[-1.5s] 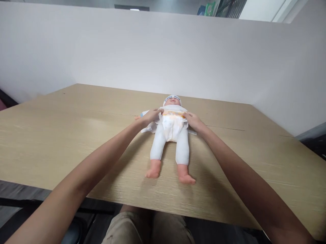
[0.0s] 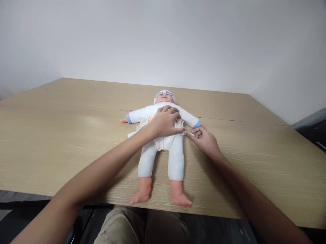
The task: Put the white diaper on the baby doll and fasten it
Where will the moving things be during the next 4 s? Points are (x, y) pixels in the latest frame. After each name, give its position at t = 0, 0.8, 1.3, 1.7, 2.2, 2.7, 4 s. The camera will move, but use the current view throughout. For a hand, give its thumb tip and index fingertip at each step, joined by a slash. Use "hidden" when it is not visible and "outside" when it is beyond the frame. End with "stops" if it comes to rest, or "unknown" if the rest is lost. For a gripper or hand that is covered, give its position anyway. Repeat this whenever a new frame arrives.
white diaper with orange print: (165, 136) (165, 135) (165, 136) (164, 135) (164, 131) stops
left hand: (185, 129)/(181, 121) (183, 131)/(182, 120) (184, 130)/(182, 119) (177, 124)/(178, 111) (141, 129)/(136, 128) (139, 118)/(131, 125) (158, 137)/(156, 141)
right hand: (187, 133)/(194, 134) (183, 119)/(189, 126) (180, 123)/(180, 122) (181, 128)/(173, 118) (177, 122)/(170, 117) (149, 120)/(150, 111) (171, 125)/(164, 119)

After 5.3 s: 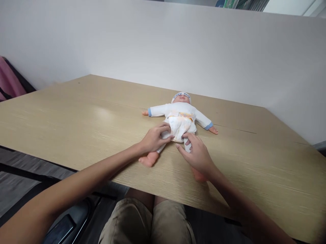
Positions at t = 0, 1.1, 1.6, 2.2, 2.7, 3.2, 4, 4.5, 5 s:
baby doll in white outfit: (180, 114) (180, 114) (180, 114) (180, 114) (180, 114) (180, 114) (180, 114) (180, 116) (220, 228)
white diaper with orange print: (180, 127) (177, 129) (177, 130) (178, 130) (178, 130) (178, 131) (180, 131) (180, 131) outside
left hand: (174, 136)/(170, 137) (174, 135)/(163, 128) (174, 137)/(169, 133) (174, 130)/(173, 132) (175, 132)/(174, 132) (176, 132)/(174, 134) (163, 135)/(164, 127) (164, 115)/(160, 110) (154, 230)/(154, 201)
right hand: (179, 144)/(181, 139) (182, 139)/(187, 136) (183, 141)/(182, 139) (183, 138)/(184, 137) (183, 138)/(183, 137) (182, 136)/(183, 139) (194, 141)/(195, 136) (195, 119)/(197, 117) (218, 172)/(209, 159)

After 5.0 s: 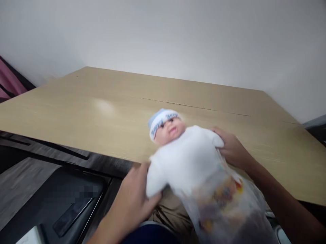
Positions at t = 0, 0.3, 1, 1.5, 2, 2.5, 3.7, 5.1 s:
baby doll in white outfit: (199, 173) outside outside outside outside outside outside outside
white diaper with orange print: (227, 210) outside outside outside outside outside outside (193, 219)
left hand: (156, 188)/(155, 170) outside/(130, 243) outside (172, 242)/(174, 238) outside/(176, 243) outside outside outside
right hand: (207, 146)/(201, 137) (184, 208)/(173, 198) (175, 206)/(174, 209) (177, 205)/(174, 205) (183, 208)/(178, 207) (177, 220)/(177, 220) (168, 233)/(165, 230) (194, 231)/(195, 233)

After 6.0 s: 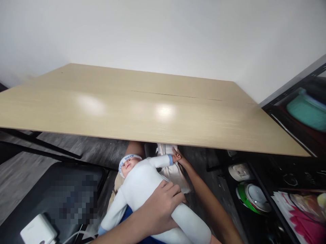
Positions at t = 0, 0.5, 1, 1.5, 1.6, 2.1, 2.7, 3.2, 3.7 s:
baby doll in white outfit: (153, 192) (150, 192) (147, 193) (135, 209) (140, 204) (177, 161) (168, 123) (168, 103) (169, 96)
left hand: (185, 219)/(183, 204) (187, 222)/(185, 206) (176, 226)/(184, 205) unknown

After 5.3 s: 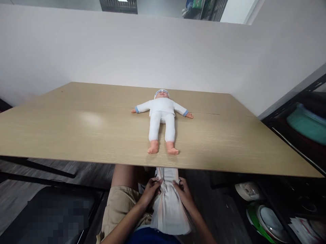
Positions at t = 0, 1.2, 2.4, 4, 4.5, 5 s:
baby doll in white outfit: (162, 110) (162, 110) (162, 110) (160, 104) (157, 102) (155, 104)
white diaper with orange print: (169, 201) (158, 205) (161, 188) (167, 158) (163, 145) (158, 132)
left hand: (162, 178)/(159, 180) (154, 196)/(157, 183) (140, 197)/(143, 193) (171, 111)/(173, 106) (167, 106)/(172, 102) (166, 116)/(169, 109)
right hand: (174, 181)/(176, 179) (169, 178)/(175, 170) (154, 173)/(154, 156) (157, 132)/(156, 125) unknown

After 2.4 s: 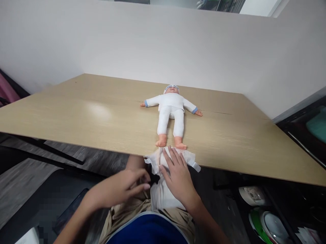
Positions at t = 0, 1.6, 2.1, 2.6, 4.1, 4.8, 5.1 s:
baby doll in white outfit: (171, 106) (171, 98) (169, 95) (166, 97) (169, 98) stops
white diaper with orange print: (168, 180) (175, 155) (171, 141) (168, 128) (168, 127) (172, 108) (170, 114)
left hand: (149, 185)/(151, 183) (184, 105)/(186, 100) (181, 99)/(185, 96) (179, 110)/(182, 103) (154, 136)/(161, 131) (168, 94)/(164, 98) (166, 98)/(165, 102)
right hand: (161, 165)/(162, 149) (165, 127)/(164, 120) unknown

